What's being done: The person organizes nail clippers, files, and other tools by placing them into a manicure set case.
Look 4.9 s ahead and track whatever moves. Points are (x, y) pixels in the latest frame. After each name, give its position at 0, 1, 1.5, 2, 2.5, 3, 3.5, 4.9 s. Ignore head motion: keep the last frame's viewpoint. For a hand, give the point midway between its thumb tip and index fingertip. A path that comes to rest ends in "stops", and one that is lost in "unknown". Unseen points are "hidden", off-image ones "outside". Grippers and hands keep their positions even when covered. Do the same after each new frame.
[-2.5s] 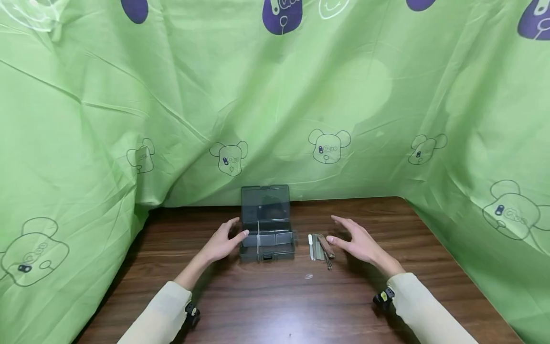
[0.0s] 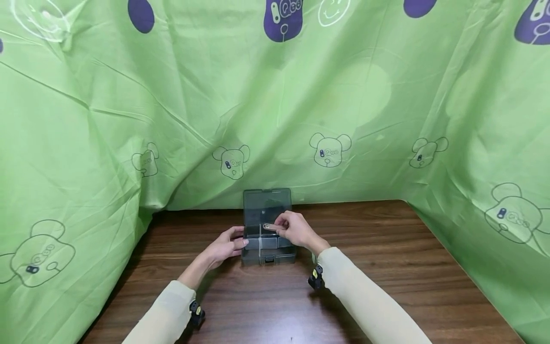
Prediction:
thin metal pick: (328, 262) (328, 262) (328, 262) (328, 262) (328, 263) (329, 259) (329, 257) (276, 228)
right hand: (275, 231) (277, 227) (300, 231) (317, 243) (327, 261) (332, 264) (333, 261) (277, 230)

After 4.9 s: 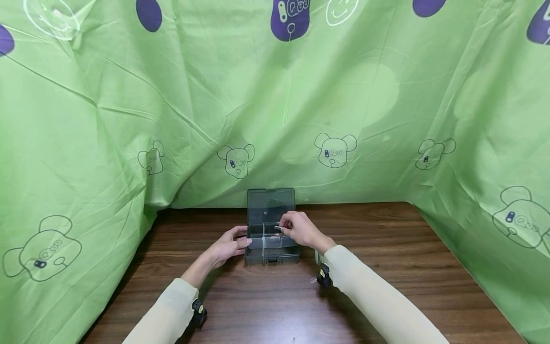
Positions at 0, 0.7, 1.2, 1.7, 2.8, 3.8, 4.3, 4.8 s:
thin metal pick: (280, 227) (280, 242) stops
right hand: (280, 230) (279, 229) (298, 230) (318, 241) (327, 251) (324, 251) (319, 251) (324, 251)

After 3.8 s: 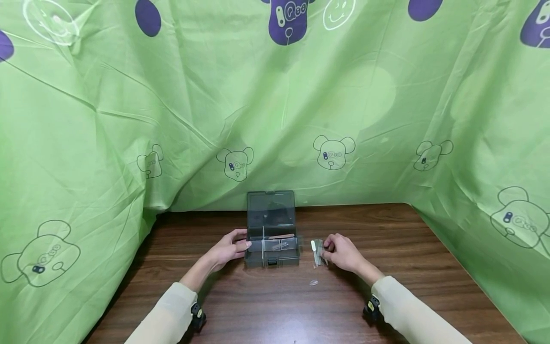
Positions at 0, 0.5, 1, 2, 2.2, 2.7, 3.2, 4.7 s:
white-handled nail file: (315, 251) (315, 250) (321, 252) (316, 249) (312, 244) (292, 243) (277, 248) (275, 257)
right hand: (323, 253) (319, 253) (324, 253) (319, 251) (315, 246) (294, 245) (280, 249) (323, 252)

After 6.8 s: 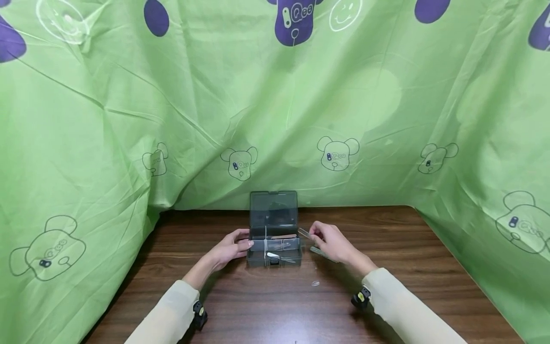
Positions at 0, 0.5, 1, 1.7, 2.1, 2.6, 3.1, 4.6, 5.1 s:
slim silver nail clipper: (307, 235) (288, 236) (278, 242) (276, 247) (285, 260) stops
silver nail clipper: (321, 251) (321, 251) (321, 251) (321, 251) (321, 251) (321, 251) (323, 252) (317, 243) (295, 241)
right hand: (310, 238) (292, 240) (281, 245) (279, 248) (288, 241) (315, 242) (324, 254) (319, 246) (301, 245)

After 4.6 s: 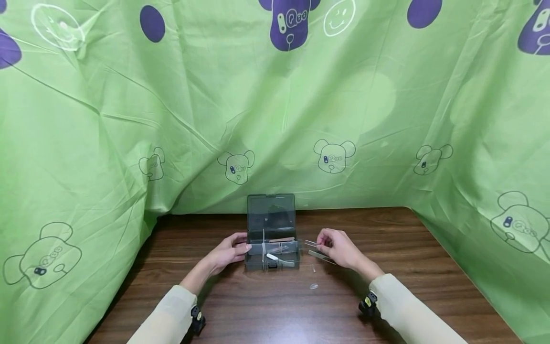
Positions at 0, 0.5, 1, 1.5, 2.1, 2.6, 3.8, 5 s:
silver nail clipper: (315, 246) (293, 243) (280, 243) (276, 246) (279, 254) (287, 257) stops
large silver nail clipper: (321, 256) (321, 256) (321, 256) (321, 256) (321, 256) (321, 256) (318, 255) (304, 244)
right hand: (317, 248) (299, 248) (285, 250) (280, 251) (283, 252) (306, 246) (323, 258) (307, 248)

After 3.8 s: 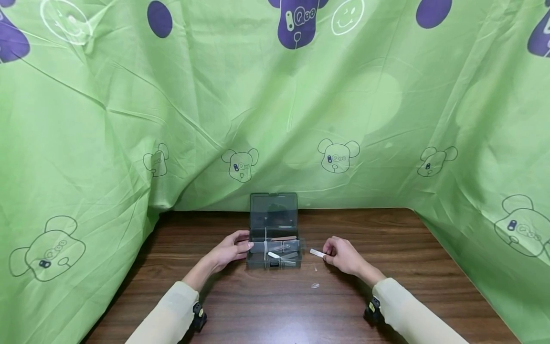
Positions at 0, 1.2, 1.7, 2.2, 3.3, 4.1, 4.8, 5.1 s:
large silver nail clipper: (321, 254) (306, 243) (288, 240) (279, 245) (281, 264) stops
right hand: (325, 258) (309, 247) (293, 247) (283, 249) (281, 251) (315, 266) (315, 270) (309, 268)

